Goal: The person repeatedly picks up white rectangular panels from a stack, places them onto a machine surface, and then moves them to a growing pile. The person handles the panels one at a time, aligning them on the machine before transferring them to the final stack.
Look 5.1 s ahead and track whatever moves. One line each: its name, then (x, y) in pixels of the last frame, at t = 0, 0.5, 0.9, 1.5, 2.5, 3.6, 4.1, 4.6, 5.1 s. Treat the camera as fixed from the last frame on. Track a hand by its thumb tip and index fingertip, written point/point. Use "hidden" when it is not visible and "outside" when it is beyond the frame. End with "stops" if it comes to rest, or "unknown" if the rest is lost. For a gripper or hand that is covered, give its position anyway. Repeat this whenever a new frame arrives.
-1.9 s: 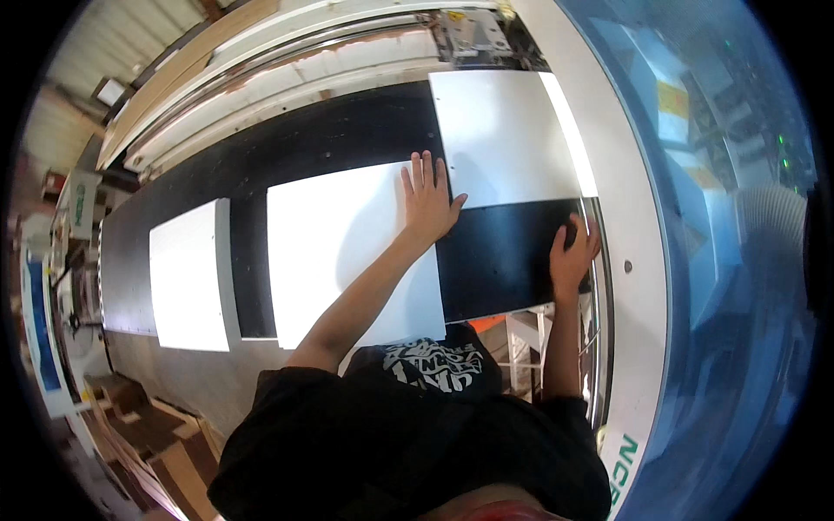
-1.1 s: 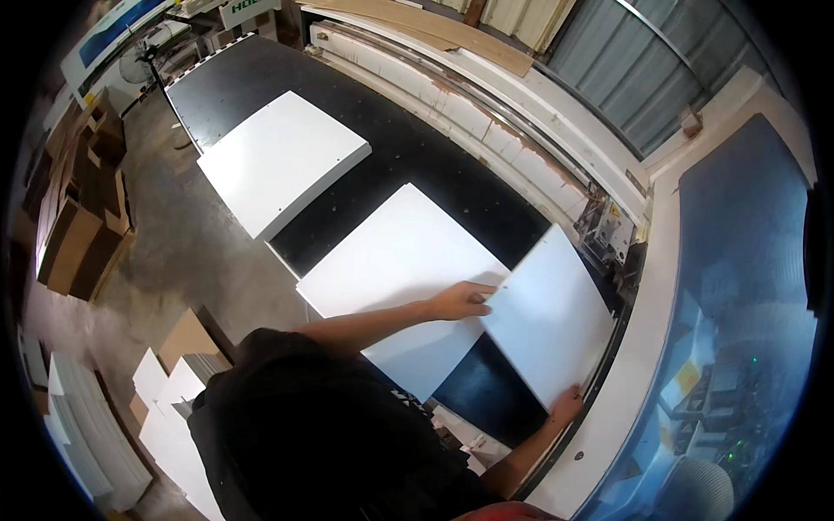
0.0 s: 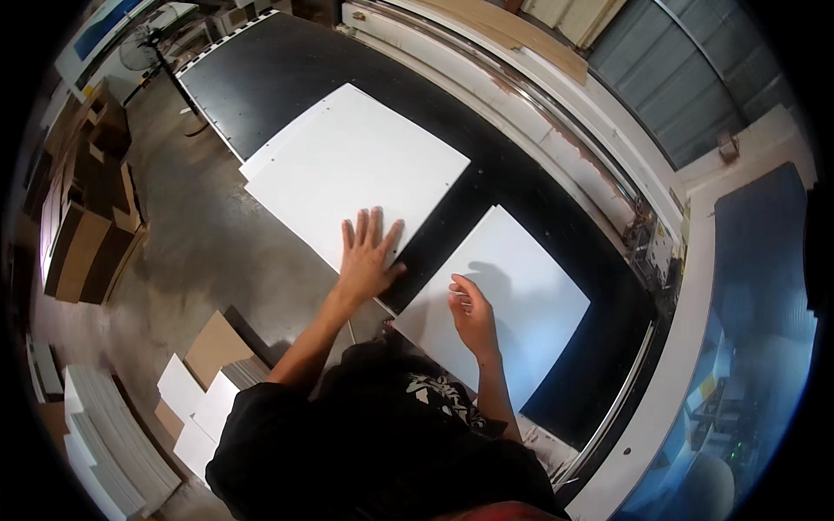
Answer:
white rectangular panel: (498, 306) (498, 306) (506, 311) (608, 327) (628, 328) (627, 329) (627, 329) (631, 326) hidden
left hand: (401, 267)/(400, 221) (367, 235)/(373, 199) (445, 306)/(466, 274) (575, 340)/(588, 313) (606, 347)/(618, 326) unknown
right hand: (451, 295)/(456, 277) (514, 350)/(518, 340) (522, 371)/(528, 362) (570, 367)/(592, 362) (600, 371)/(621, 368) (589, 360)/(617, 371) (589, 359)/(615, 372) (602, 356)/(617, 365) (613, 352)/(619, 357)

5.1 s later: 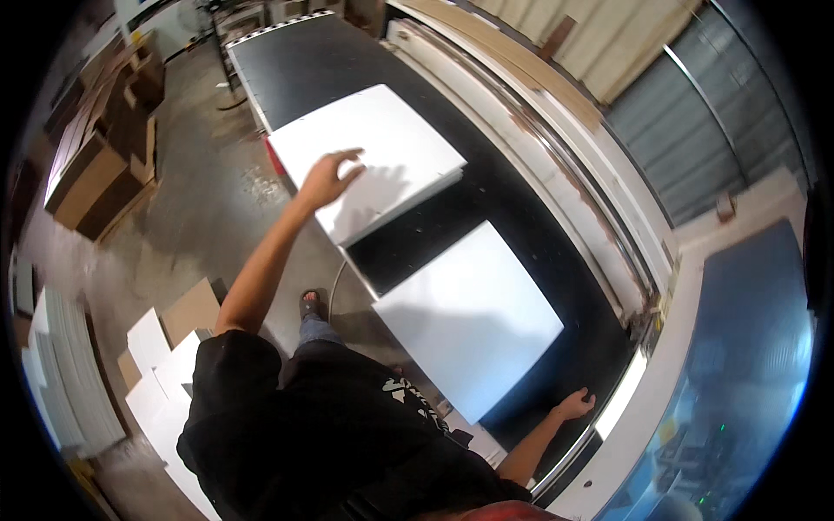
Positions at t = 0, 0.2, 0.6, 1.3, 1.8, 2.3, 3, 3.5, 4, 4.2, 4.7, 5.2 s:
white drilled panel: (367, 156) (370, 154) (384, 167) (300, 169) (277, 152) (187, 157) (88, 232) (58, 276) (48, 307) (47, 320) (48, 341) (46, 345)
stack of white panels: (370, 163) (371, 161) (386, 171) (304, 173) (281, 155) (191, 158) (92, 231) (61, 274) (50, 305) (49, 318) (50, 340) (48, 344)
left hand: (363, 171)/(361, 154) (299, 132)/(286, 122) (309, 140)/(303, 147) (235, 151)/(255, 170) (222, 161)/(240, 174) (145, 181)/(158, 185) (93, 274)/(101, 276) (62, 307)/(72, 313) (56, 326)/(64, 327) (56, 338)/(64, 339) (49, 347)/(59, 350) unknown
right hand: (587, 387)/(593, 394) (525, 287)/(538, 278) (422, 206)/(428, 217) (366, 154)/(367, 158) (314, 119)/(328, 145) (216, 121)/(225, 126) (84, 184)/(86, 187) (50, 234)/(55, 237) (35, 271)/(38, 276) (33, 288)/(36, 293) (34, 319)/(39, 325) (41, 338)/(48, 344)

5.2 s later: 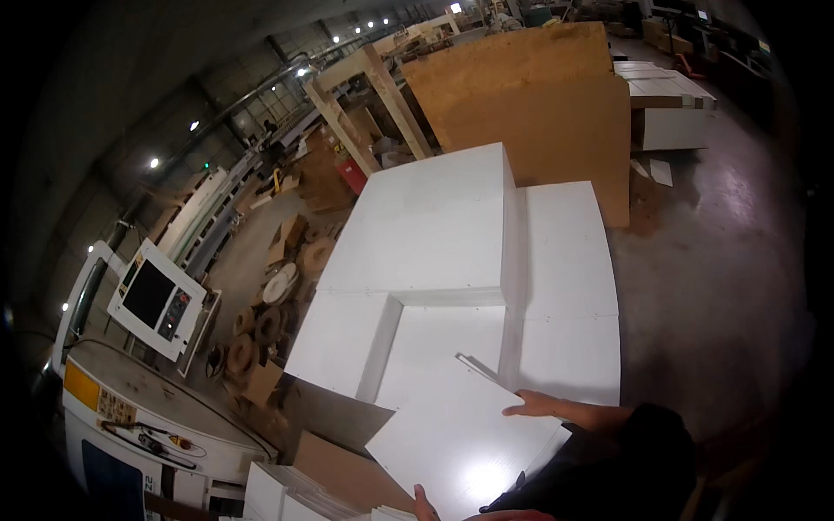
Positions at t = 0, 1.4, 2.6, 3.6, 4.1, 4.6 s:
white drilled panel: (467, 440) (453, 376) (441, 359) (444, 360) (444, 359) (460, 401)
stack of white panels: (470, 442) (461, 378) (444, 364) (447, 363) (443, 354) (443, 354)
left hand: (416, 483)/(434, 473) (394, 412)/(408, 408) (387, 397)/(397, 394) (396, 403)/(399, 404) (394, 402)/(393, 407) (394, 450)/(394, 450)
right hand: (501, 412)/(510, 391) (512, 371)/(524, 358) (500, 342)/(501, 345) (526, 410)/(503, 421) (488, 415)/(511, 407) (525, 429)/(530, 421)

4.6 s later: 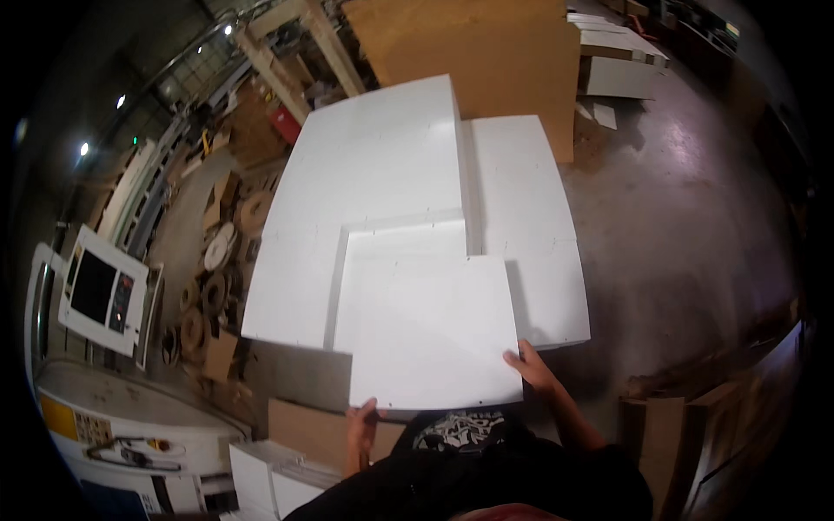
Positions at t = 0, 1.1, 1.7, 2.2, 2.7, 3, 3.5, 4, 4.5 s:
white drilled panel: (434, 333) (297, 301) (292, 291) (291, 289) (293, 281) stops
left hand: (371, 400)/(371, 400) (270, 352)/(266, 352) (261, 336)/(258, 332) (259, 334)/(259, 330) (280, 311)/(267, 298) (378, 327)/(382, 305) (536, 443)/(559, 427) (625, 397)/(640, 384) (704, 288)/(709, 279)
right hand: (503, 356)/(505, 349) (351, 330)/(372, 310) (342, 321)/(362, 300) (341, 320)/(361, 300) (372, 357)/(383, 342) (416, 370)/(428, 355) (542, 438)/(558, 424) (620, 409)/(631, 396) (675, 345)/(677, 339)

